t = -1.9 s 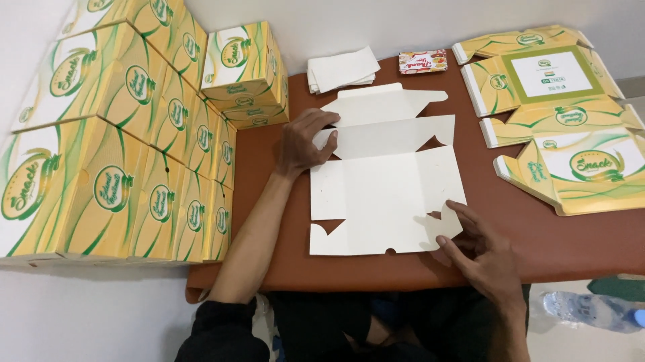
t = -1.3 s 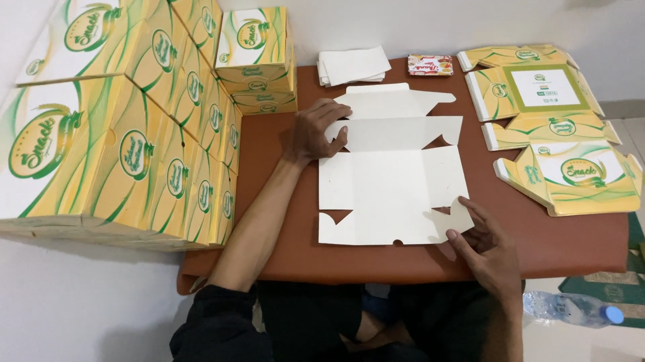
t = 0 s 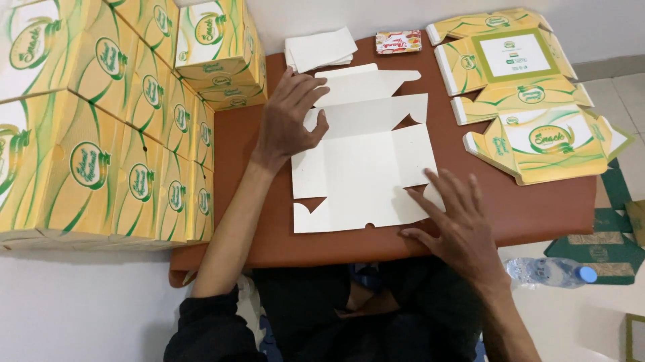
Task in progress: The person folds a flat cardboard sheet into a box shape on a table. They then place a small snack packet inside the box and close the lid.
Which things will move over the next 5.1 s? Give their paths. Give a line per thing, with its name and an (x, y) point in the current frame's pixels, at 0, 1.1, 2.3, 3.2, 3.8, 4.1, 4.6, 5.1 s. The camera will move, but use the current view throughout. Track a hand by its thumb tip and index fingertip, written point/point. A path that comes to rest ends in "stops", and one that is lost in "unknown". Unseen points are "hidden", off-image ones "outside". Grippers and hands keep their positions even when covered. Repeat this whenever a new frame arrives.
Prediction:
yellow and white cardboard snack box: (361, 156) (360, 150) (365, 168) (361, 164) (363, 165) (362, 161) stops
left hand: (324, 111)/(330, 90) (349, 189)/(346, 184) (366, 261)/(374, 242) (366, 258)/(339, 229) (363, 248)/(349, 214) (329, 241)/(317, 215) (366, 234)/(347, 198) (362, 234)/(345, 200)
right hand: (402, 226)/(409, 193) (387, 190)/(390, 171) (423, 248)/(436, 216) (373, 257)/(372, 218) (380, 254)/(372, 222) (434, 235)/(434, 206) (394, 243)/(394, 197) (405, 213)/(413, 185)

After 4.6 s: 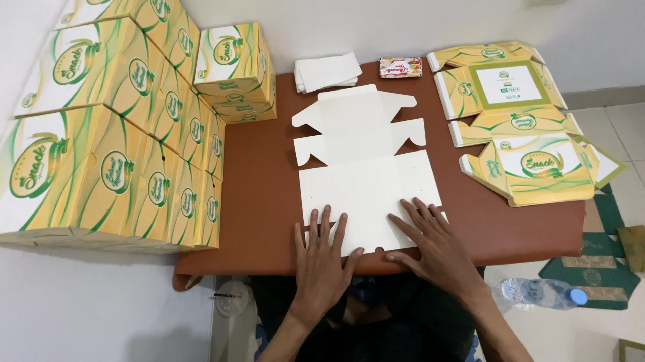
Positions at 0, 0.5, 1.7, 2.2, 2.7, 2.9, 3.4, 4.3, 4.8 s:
left hand: (362, 248)/(345, 212) (359, 248)/(344, 214) (360, 247)/(345, 213) (360, 247)/(345, 213) (360, 247)/(346, 214) (360, 247)/(346, 215) (360, 247)/(347, 214) (355, 209)/(327, 175) (376, 220)/(356, 190)
right hand: (389, 257)/(390, 214) (400, 230)/(408, 203) (400, 228)/(408, 205) (401, 229)/(406, 207) (402, 228)/(408, 204) (400, 228)/(400, 201) (392, 212)/(395, 180) (378, 215)/(372, 194) (380, 219)/(374, 191)

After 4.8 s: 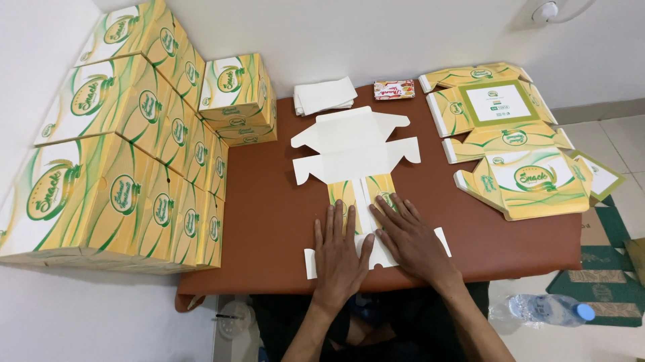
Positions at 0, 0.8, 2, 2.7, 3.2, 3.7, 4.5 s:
yellow and white cardboard snack box: (359, 187) (357, 187) (358, 188) (358, 189) (366, 205) (382, 187) (395, 171)
left hand: (373, 235)/(352, 205) (367, 237)/(350, 206) (364, 237)/(350, 206) (361, 235)/(348, 204) (323, 245)/(320, 215) (315, 195)/(322, 172) (334, 251)/(349, 239)
right hand: (378, 234)/(370, 206) (377, 233)/(370, 207) (376, 232)/(375, 207) (377, 234)/(373, 209) (420, 169)/(424, 145) (465, 186)/(464, 165) (400, 209)/(395, 189)

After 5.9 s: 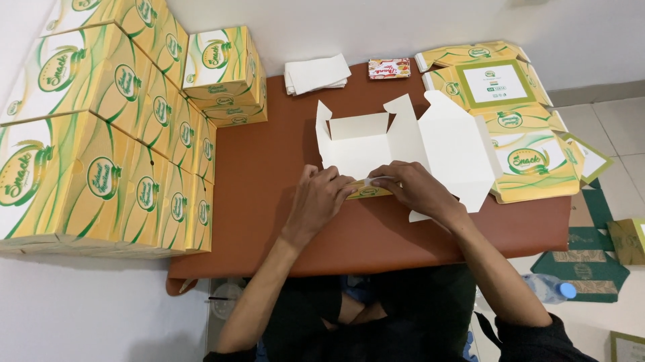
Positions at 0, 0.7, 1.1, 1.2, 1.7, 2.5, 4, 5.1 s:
yellow and white cardboard snack box: (388, 153) (390, 153) (391, 150) (390, 149) (383, 148) (382, 148) (363, 168) (323, 131)
left hand: (354, 188)/(352, 182) (363, 192)/(356, 188) (363, 191)/(359, 188) (363, 192)/(360, 189) (364, 191)/(359, 187) (359, 191)/(358, 189) (327, 208)/(341, 207) (346, 158)/(355, 144)
right hand: (376, 181)/(367, 178) (408, 215)/(402, 169) (420, 196)/(414, 187) (408, 186)/(410, 179) (391, 183)/(391, 181) (379, 189)/(379, 183) (405, 172)/(392, 167) (378, 168)/(373, 159)

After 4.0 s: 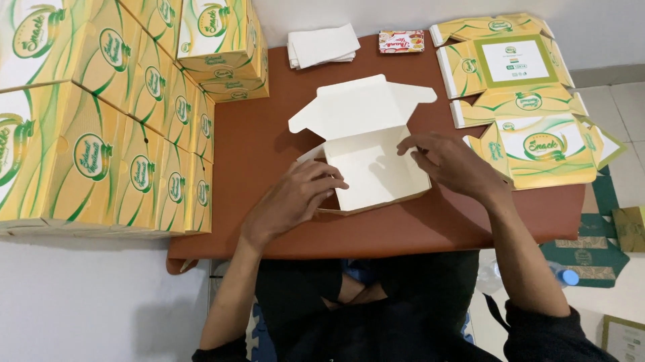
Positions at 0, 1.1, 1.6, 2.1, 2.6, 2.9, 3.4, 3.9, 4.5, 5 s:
yellow and white cardboard snack box: (370, 151) (328, 109) (333, 106) (336, 106) (339, 100) (339, 101) (341, 100) (343, 99) stops
left hand: (331, 192)/(346, 191) (351, 139)/(361, 124) (351, 147)/(365, 102) (319, 128)/(341, 122) (342, 150)/(340, 146) (340, 132)/(335, 133) (353, 131)/(356, 122) (354, 132)/(360, 121) (346, 128)/(349, 120) (357, 134)/(366, 128)
right hand: (415, 156)/(401, 150) (386, 150)/(380, 140) (376, 132)/(385, 127) (376, 128)/(377, 114) (380, 134)/(380, 124) (381, 133)/(381, 125) (381, 129)/(381, 127) (384, 127)/(382, 126) (382, 129)/(385, 129) (378, 131)/(375, 129)

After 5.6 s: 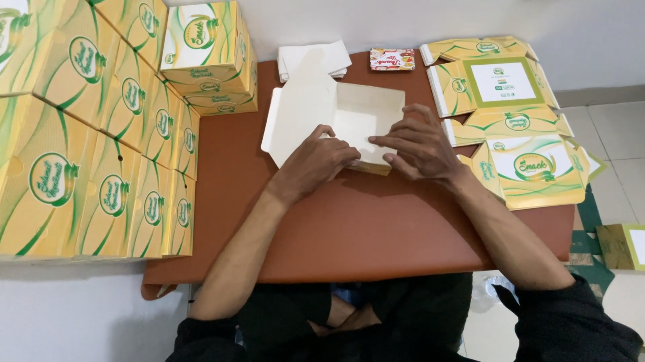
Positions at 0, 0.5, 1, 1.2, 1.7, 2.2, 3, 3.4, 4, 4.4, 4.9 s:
yellow and white cardboard snack box: (345, 121) (361, 156) (362, 158) (363, 159) (363, 157) (362, 158) (364, 154) (360, 155) stops
red and white thank-you packet: (392, 59) (392, 59) (392, 59) (392, 59) (392, 59) (392, 59) (387, 54) (374, 97) (350, 174) stops
white paper napkin: (317, 54) (317, 54) (317, 54) (317, 54) (317, 54) (317, 54) (317, 54) (317, 54) (317, 54) (316, 61) (332, 28)
left hand: (353, 159)/(356, 159) (333, 188)/(340, 197) (334, 194)/(337, 199) (348, 192)/(338, 197) (342, 185)/(342, 182) (313, 133)/(315, 127) (311, 128)/(315, 124) (310, 128)/(314, 121) (303, 123)/(308, 119) stops
right hand: (381, 152)/(374, 142) (414, 149)/(396, 146) (390, 150)/(401, 161) (389, 152)/(402, 162) (388, 161)/(395, 166) (438, 71)/(430, 70) (407, 60)/(404, 67) (386, 122)/(389, 119) (361, 98)/(350, 102) (341, 63)/(354, 44) (361, 29)/(362, 29)

